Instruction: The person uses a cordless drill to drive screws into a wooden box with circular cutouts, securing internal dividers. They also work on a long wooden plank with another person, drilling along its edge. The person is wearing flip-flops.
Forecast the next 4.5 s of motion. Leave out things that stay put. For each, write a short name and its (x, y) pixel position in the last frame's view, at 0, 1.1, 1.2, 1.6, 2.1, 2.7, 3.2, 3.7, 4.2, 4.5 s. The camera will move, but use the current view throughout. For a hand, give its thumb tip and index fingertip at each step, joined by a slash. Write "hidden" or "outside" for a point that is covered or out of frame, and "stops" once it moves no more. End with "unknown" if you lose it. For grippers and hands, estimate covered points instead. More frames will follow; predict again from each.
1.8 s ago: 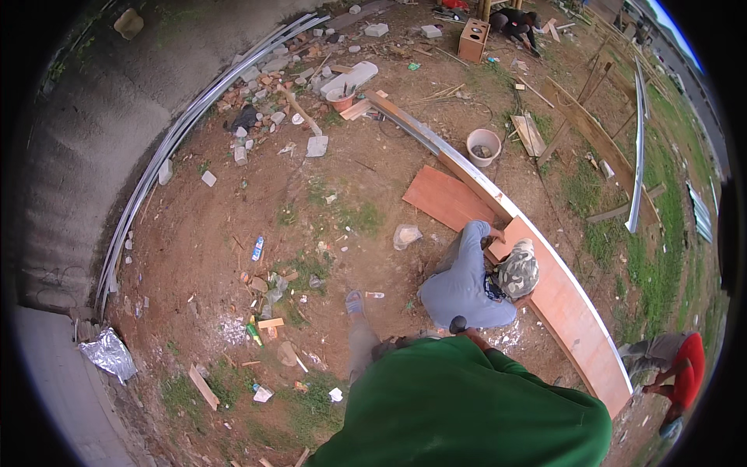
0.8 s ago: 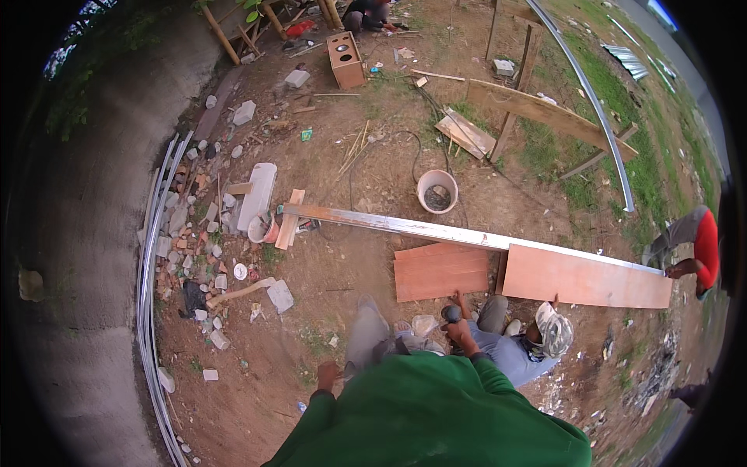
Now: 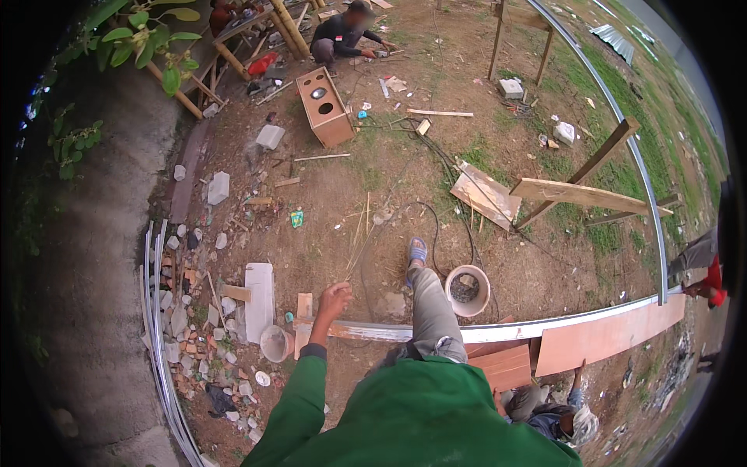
black cordless drill: hidden (432, 124) (427, 103) (389, 69) (373, 97) stops
left hand: (344, 291)/(347, 286) (336, 173)/(337, 176) (332, 143)/(332, 146) (349, 102)/(350, 105) (354, 114)/(352, 115) (352, 119)/(349, 121) (351, 114)/(354, 114) (353, 119)/(353, 121) (351, 117)/(354, 117) (357, 110)/(361, 111)
right hand: (465, 349)/(467, 354) (426, 131)/(430, 132) (420, 110)/(423, 111) (382, 74)/(385, 74) (366, 97)/(370, 100) stops

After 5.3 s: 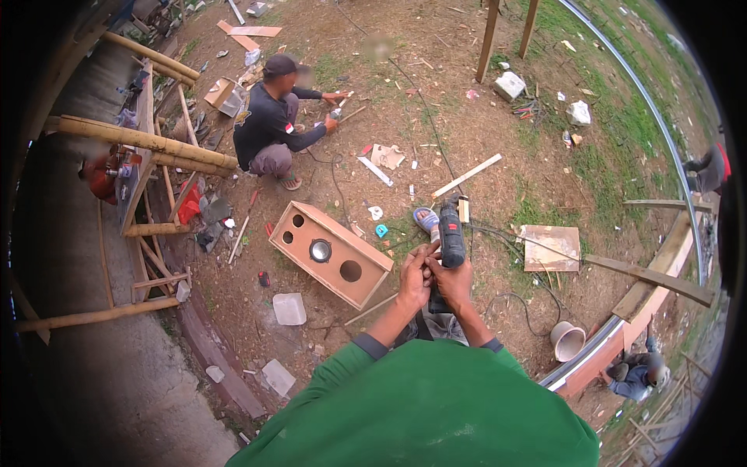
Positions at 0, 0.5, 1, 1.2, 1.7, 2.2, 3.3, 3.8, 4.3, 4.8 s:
black cordless drill: (451, 236) (536, 354) (572, 416) (582, 420) (607, 420) (618, 420) (604, 431) (613, 423) (619, 417) (622, 424)
left hand: (422, 247)/(429, 246) (515, 331)/(518, 335) (567, 410)/(562, 409) (580, 410)/(574, 412) (634, 385)/(629, 389) (638, 392)/(636, 391) (622, 406)/(620, 405) (629, 397)/(626, 399) stops
right hand: (429, 260)/(433, 257) (516, 359)/(520, 356) (563, 416)/(565, 414) (576, 418)/(577, 417) (604, 420)/(607, 419) (615, 423)/(618, 421) (597, 441)/(606, 434) (608, 432)/(615, 425) (614, 426)/(620, 421) (617, 428)/(623, 424)

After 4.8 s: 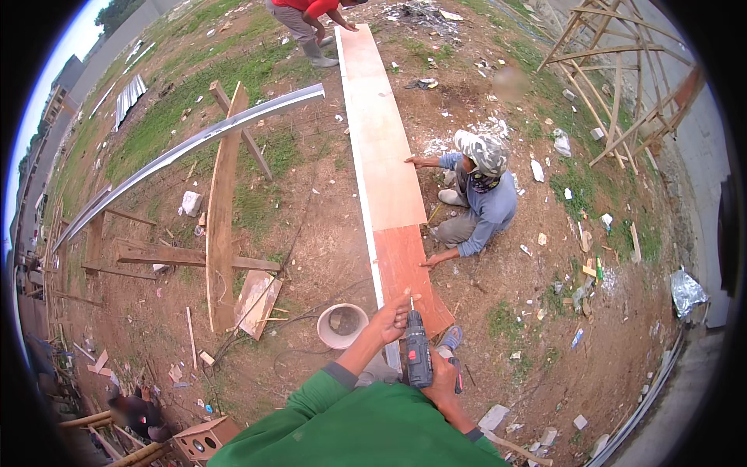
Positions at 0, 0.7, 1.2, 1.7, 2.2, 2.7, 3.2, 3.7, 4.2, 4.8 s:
black cordless drill: (418, 350) (431, 321) (400, 330) (391, 320) (392, 317) stops
small brass screw: (411, 298) (422, 275) hidden hidden hidden hidden hidden hidden hidden hidden
left hand: (403, 292)/(413, 298) (402, 350)/(410, 353) (385, 320)/(391, 335) (387, 313)/(391, 322) (386, 312)/(391, 319) (399, 313)/(389, 315) (399, 316)/(390, 315) (396, 318)/(387, 317) (390, 314)/(386, 317) (390, 315)/(385, 315)
right hand: (410, 367)/(425, 344) (425, 341)/(430, 323) (398, 341)/(402, 332) (391, 328)/(395, 323) (392, 327)/(396, 321) (394, 328)/(398, 321) (396, 326)/(400, 325) (394, 328)/(397, 322) stops

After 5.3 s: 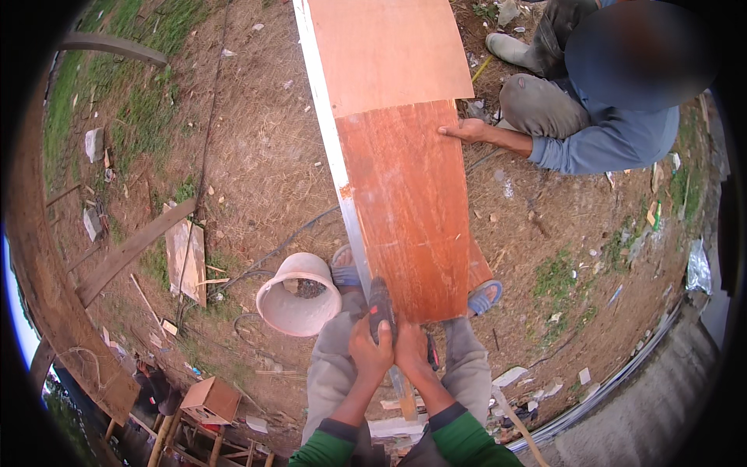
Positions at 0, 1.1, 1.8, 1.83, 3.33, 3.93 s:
black cordless drill: (379, 309) (404, 331) (408, 324) (409, 323) (385, 314) (392, 308)
reddish-brown plywood board: (409, 210) (427, 219) (429, 214) (429, 214) (418, 208) (418, 208)
left hand: (385, 323)/(376, 312) (377, 315)/(392, 327) (387, 312)/(397, 334) (388, 312)/(398, 334) (401, 331)/(389, 323) (411, 324)/(395, 319)
right hand: (390, 326)/(396, 310) (404, 350)/(409, 333) (409, 339)/(412, 324) (410, 339)/(412, 325) (395, 328)/(400, 316) (404, 326)/(406, 328)

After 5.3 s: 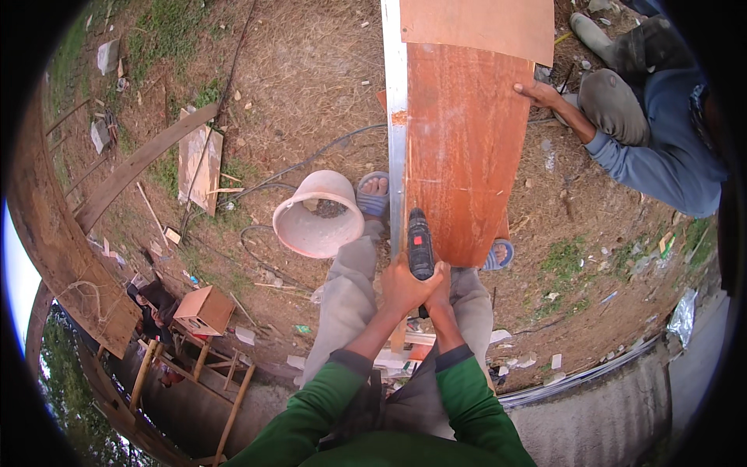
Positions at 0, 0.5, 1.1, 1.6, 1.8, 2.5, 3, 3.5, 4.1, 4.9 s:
left hand: (440, 267)/(417, 261) (441, 267)/(417, 260) (440, 266)/(414, 264) (440, 265)/(415, 261) (441, 264)/(415, 259) (440, 265)/(416, 259) (437, 258)/(415, 257) (438, 260)/(419, 254) (436, 257)/(417, 252) (436, 252)/(417, 249)

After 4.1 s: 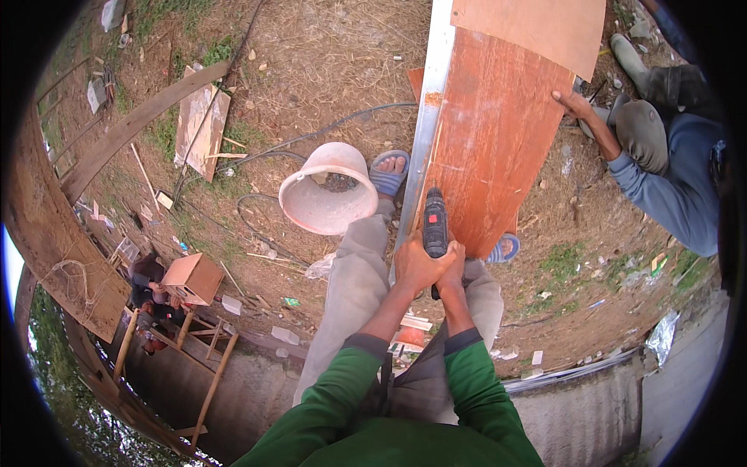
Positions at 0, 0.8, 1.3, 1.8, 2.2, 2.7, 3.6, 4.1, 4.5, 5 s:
black cordless drill: (434, 223) (435, 220) (435, 219) (434, 217) (430, 219) (475, 268) (429, 335) (422, 357) (419, 364) (409, 370)
small brass screw: hidden hidden hidden hidden hidden hidden hidden (405, 288) (400, 304) (383, 307)
left hand: (453, 248)/(433, 240) (454, 243)/(433, 238) (452, 242)/(431, 237) (451, 240)/(430, 235) (450, 241)/(433, 238) (378, 291)/(385, 284) (391, 298)/(402, 290) (395, 291)/(402, 283) (388, 294)/(397, 288) (380, 296)/(389, 296)
right hand: (437, 246)/(441, 255) (438, 244)/(444, 253) (441, 240)/(443, 251) (441, 237)/(443, 245) (435, 240)/(442, 241) (458, 284)/(462, 277) (403, 355)/(409, 341) (390, 375)/(395, 372) (386, 384)/(392, 377) (380, 388)/(384, 391)

